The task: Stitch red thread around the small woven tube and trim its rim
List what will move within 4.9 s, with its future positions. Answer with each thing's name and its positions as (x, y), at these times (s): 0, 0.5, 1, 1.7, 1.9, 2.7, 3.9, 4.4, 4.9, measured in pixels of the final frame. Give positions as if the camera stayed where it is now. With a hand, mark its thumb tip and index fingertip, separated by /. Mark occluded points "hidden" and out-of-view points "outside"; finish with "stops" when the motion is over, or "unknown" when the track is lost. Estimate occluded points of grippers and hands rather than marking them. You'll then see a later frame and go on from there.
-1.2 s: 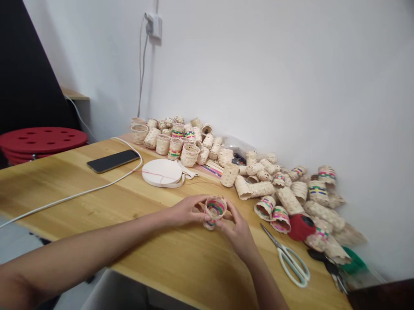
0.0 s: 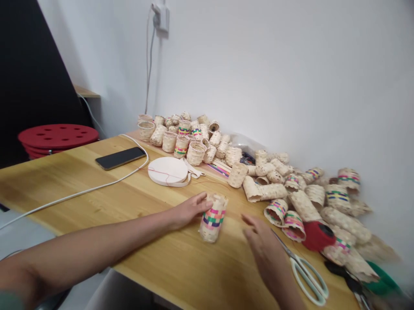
small woven tube with colored bands: (213, 219) (204, 209) (212, 215) (206, 212) (206, 214) (206, 210) stops
white-handled scissors: (299, 265) (299, 264) (299, 263) (241, 230) (239, 230) (235, 226) (236, 226) (232, 219) (232, 223)
left hand: (215, 205)/(218, 203) (206, 187)/(215, 202) (212, 192)/(225, 205) (211, 192)/(220, 208) (211, 193)/(219, 209) (211, 190)/(218, 206) (209, 191)/(216, 204) (211, 194)/(222, 194) (211, 197)/(223, 196)

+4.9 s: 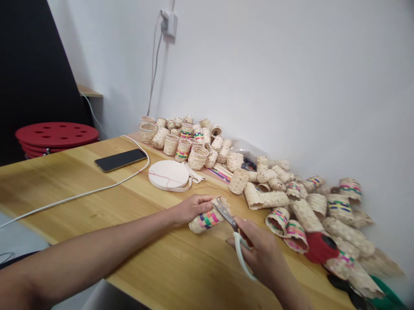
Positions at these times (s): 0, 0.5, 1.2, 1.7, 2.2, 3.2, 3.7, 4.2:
small woven tube with colored bands: (208, 216) (209, 216) (211, 204) (210, 208) (212, 202) (210, 215) (212, 220) (212, 213)
white-handled scissors: (237, 235) (240, 234) (240, 232) (242, 234) (241, 232) (247, 237) (245, 238) (257, 230)
left hand: (214, 205)/(226, 204) (217, 208)/(224, 198) (219, 218)/(219, 192) (220, 217)/(220, 194) (219, 213)/(218, 190) (220, 208)/(224, 198) (221, 215)/(225, 205) (221, 214)/(221, 195)
right hand: (232, 237)/(231, 221) (236, 237)/(234, 221) (237, 235)/(236, 217) (236, 240)/(235, 222) (238, 238)/(236, 219) (240, 239)/(237, 224) (239, 243)/(235, 226) (247, 234)/(246, 218)

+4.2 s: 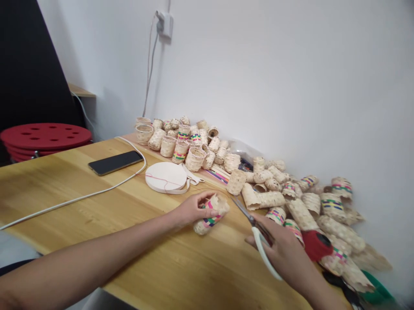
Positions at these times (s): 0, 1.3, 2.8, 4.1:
white-handled scissors: (256, 231) (236, 232) (238, 235) (240, 236)
right hand: (246, 235)/(244, 219) (232, 237)/(229, 220) (233, 240)/(232, 223) (237, 241)/(234, 225)

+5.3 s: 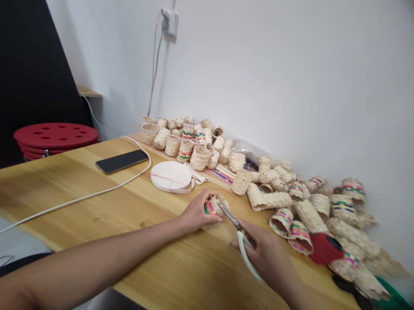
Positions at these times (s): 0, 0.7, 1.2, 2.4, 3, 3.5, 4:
small woven tube with colored bands: (214, 208) (216, 207) (216, 209) (218, 216) (218, 220) (195, 167) (195, 175)
white-handled scissors: (241, 233) (238, 231) (239, 233) hidden (337, 302) stops
left hand: (223, 221)/(218, 197) (223, 223)/(216, 198) (223, 225)/(218, 199) (220, 212)/(225, 197) (220, 226)/(227, 207) (194, 160)/(196, 153) (196, 163)/(199, 159)
right hand: (235, 239)/(233, 222) (234, 237)/(232, 221) (233, 238)/(232, 229) (298, 265)/(290, 244) (226, 224)/(230, 206) (208, 258)/(213, 224) (223, 208)/(226, 198)

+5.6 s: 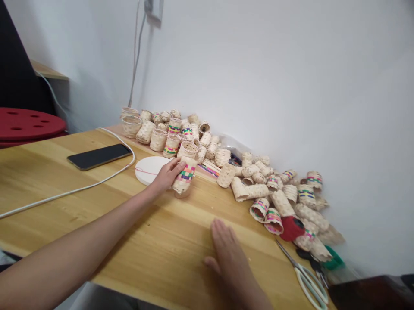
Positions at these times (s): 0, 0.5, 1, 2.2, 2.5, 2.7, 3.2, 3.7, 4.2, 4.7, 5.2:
small woven tube with colored bands: (185, 176) (185, 179) (204, 199) (205, 201) (205, 201) (205, 201) (223, 190) (213, 197) stops
red thread: (146, 173) (146, 173) (146, 173) (146, 173) (146, 173) (182, 192) (167, 178) (182, 197) (184, 193) (199, 215) (216, 209)
left hand: (188, 161)/(190, 161) (190, 166)/(191, 166) (210, 206)/(204, 182) unknown
right hand: (207, 259)/(212, 227) (252, 271)/(254, 252) outside/(363, 298) (296, 242)/(291, 224) unknown

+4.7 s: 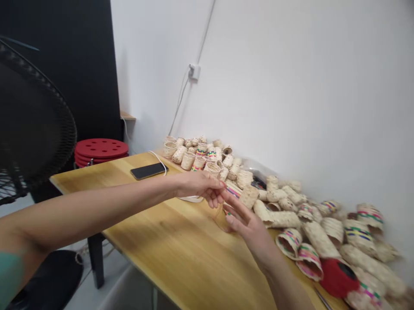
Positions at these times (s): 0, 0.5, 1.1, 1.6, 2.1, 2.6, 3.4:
red thread: (217, 220) (231, 219) (249, 225) (247, 245) (250, 267) (241, 270) (242, 262)
left hand: (227, 186)/(227, 200) (237, 194)/(234, 208) (214, 199)/(217, 204) (190, 201)/(190, 205) (174, 196)/(173, 200) (190, 242)/(192, 242) (228, 214)/(229, 219)
right hand: (226, 213)/(225, 193) (241, 225)/(238, 224) (291, 245)/(286, 247) (346, 274)/(352, 290) (379, 304)/outside (283, 259)/(283, 259) (239, 220)/(235, 225)

